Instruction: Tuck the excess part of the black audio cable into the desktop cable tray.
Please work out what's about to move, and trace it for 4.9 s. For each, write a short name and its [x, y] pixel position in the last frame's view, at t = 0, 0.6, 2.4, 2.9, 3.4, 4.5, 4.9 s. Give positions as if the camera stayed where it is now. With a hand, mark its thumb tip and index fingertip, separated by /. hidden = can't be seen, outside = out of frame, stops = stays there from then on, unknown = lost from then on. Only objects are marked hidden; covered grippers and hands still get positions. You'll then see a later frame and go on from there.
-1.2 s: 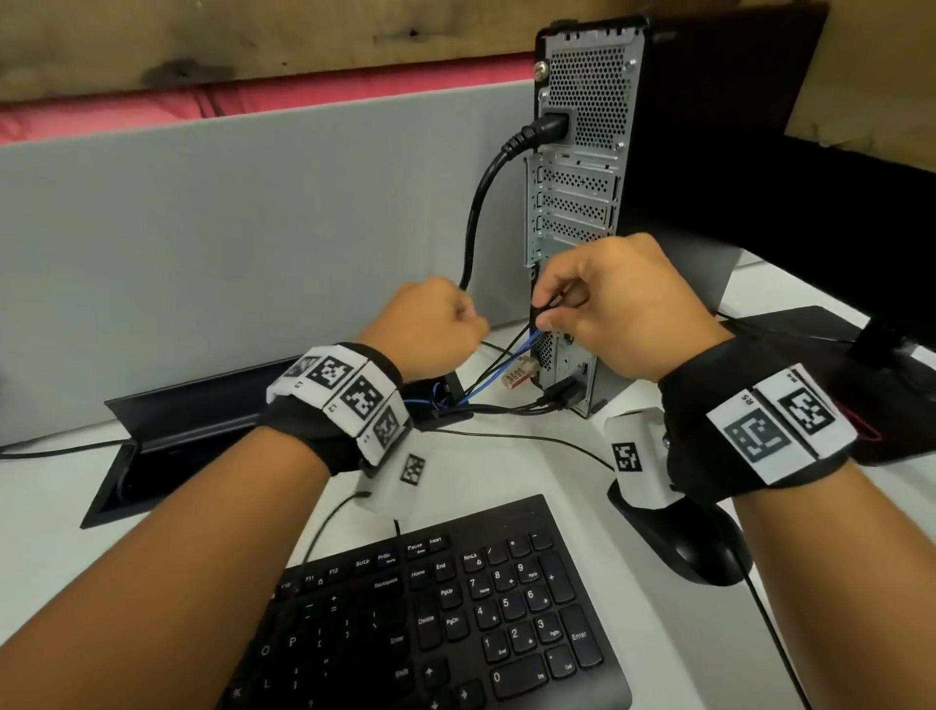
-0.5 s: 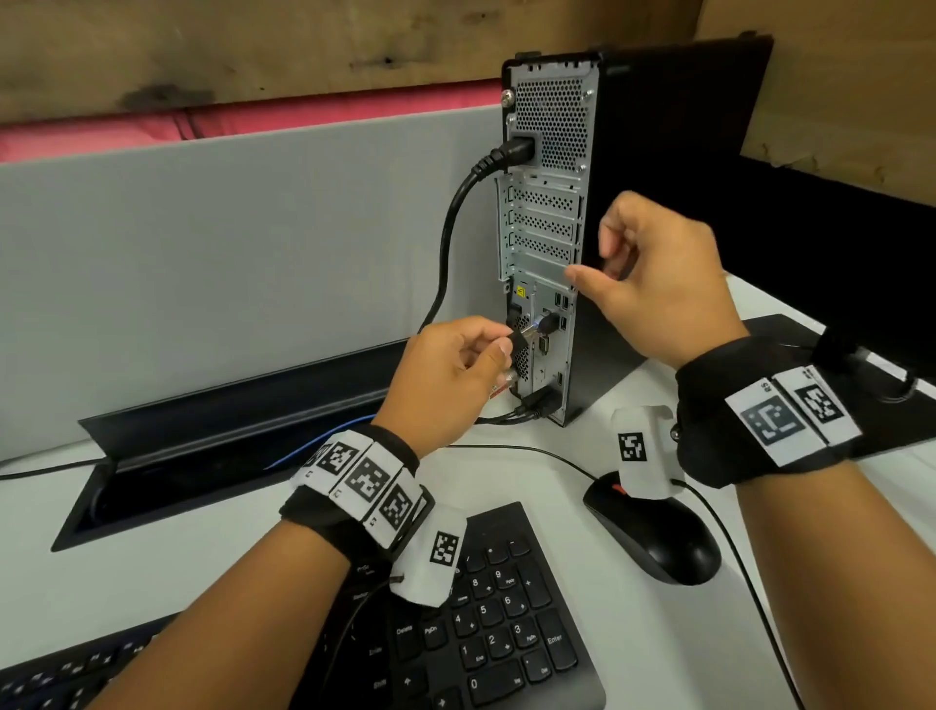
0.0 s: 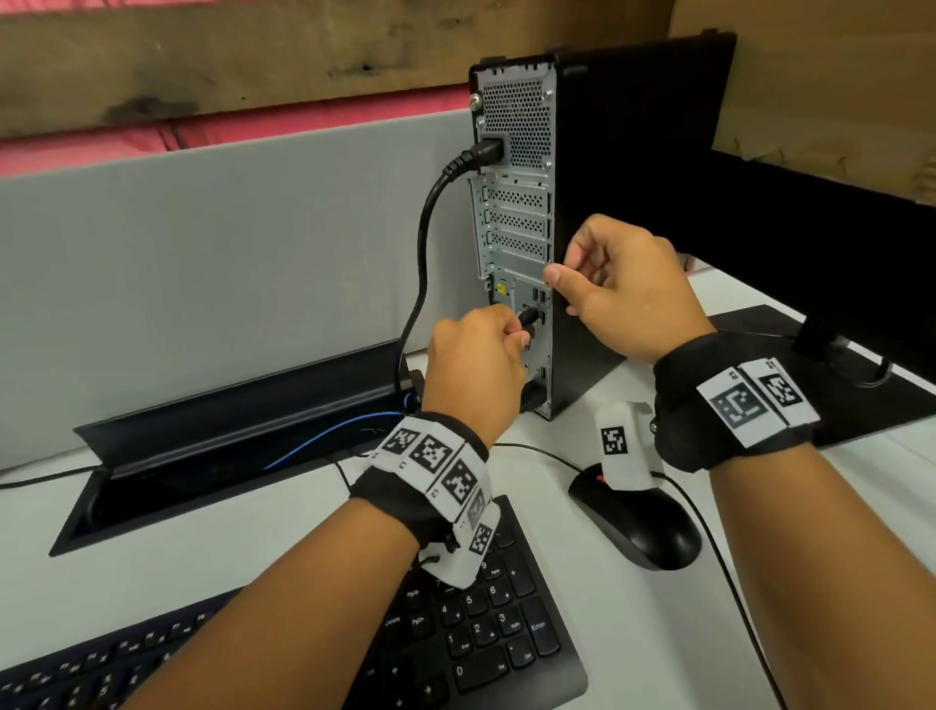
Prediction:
black audio cable: [526, 318] [528, 318] [387, 406] [371, 441] [381, 410] [377, 427] [377, 432]
left hand: [524, 324]/[525, 336] [518, 330]/[527, 334] [360, 412]/[368, 411] [363, 425]/[355, 420] [347, 447]/[358, 449] [349, 434]/[368, 442] [360, 445]/[371, 439]
right hand: [548, 266]/[569, 271] [524, 130]/[540, 26] [367, 296]/[367, 279] [375, 416]/[374, 408] [389, 431]/[392, 423] [401, 433]/[398, 427] [403, 445]/[404, 441]

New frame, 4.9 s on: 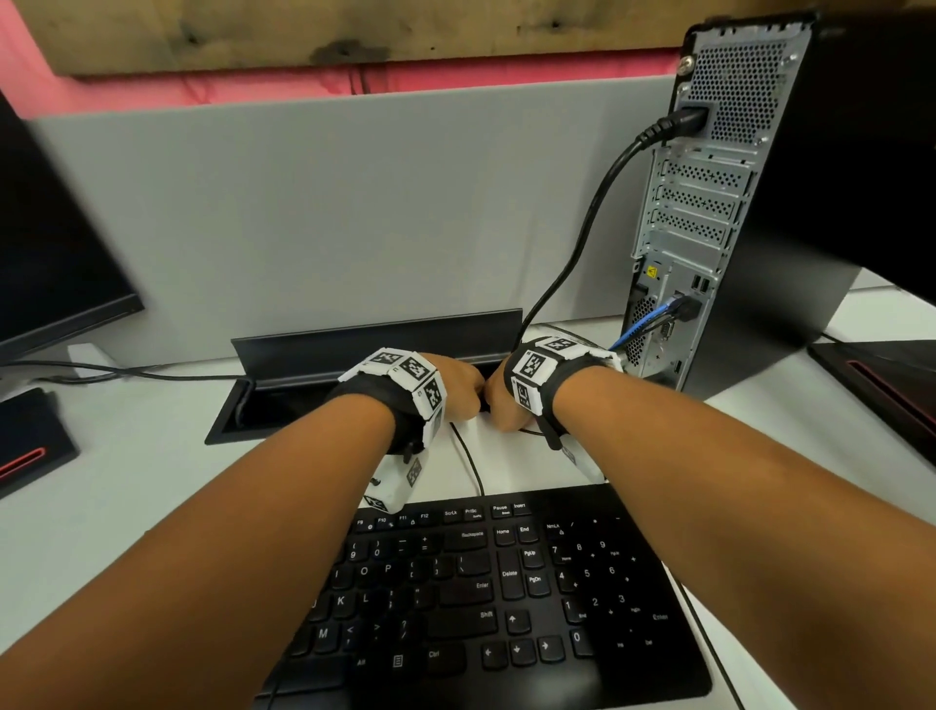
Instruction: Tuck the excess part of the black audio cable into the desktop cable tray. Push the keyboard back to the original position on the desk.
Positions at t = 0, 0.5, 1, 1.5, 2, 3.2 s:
black audio cable: [484, 395] [479, 371] [490, 404] [574, 382] stops
black keyboard: [417, 608] [417, 608] [417, 608] [364, 605] [364, 606] [376, 593]
left hand: [474, 403]/[480, 400] [456, 385]/[470, 394] [484, 429]/[483, 393] outside/[490, 556] outside/[494, 554] outside/[500, 563]
right hand: [511, 412]/[509, 409] [504, 381]/[498, 386] [501, 439]/[503, 417] outside/[478, 522] outside/[472, 517] [509, 685]/[485, 532]

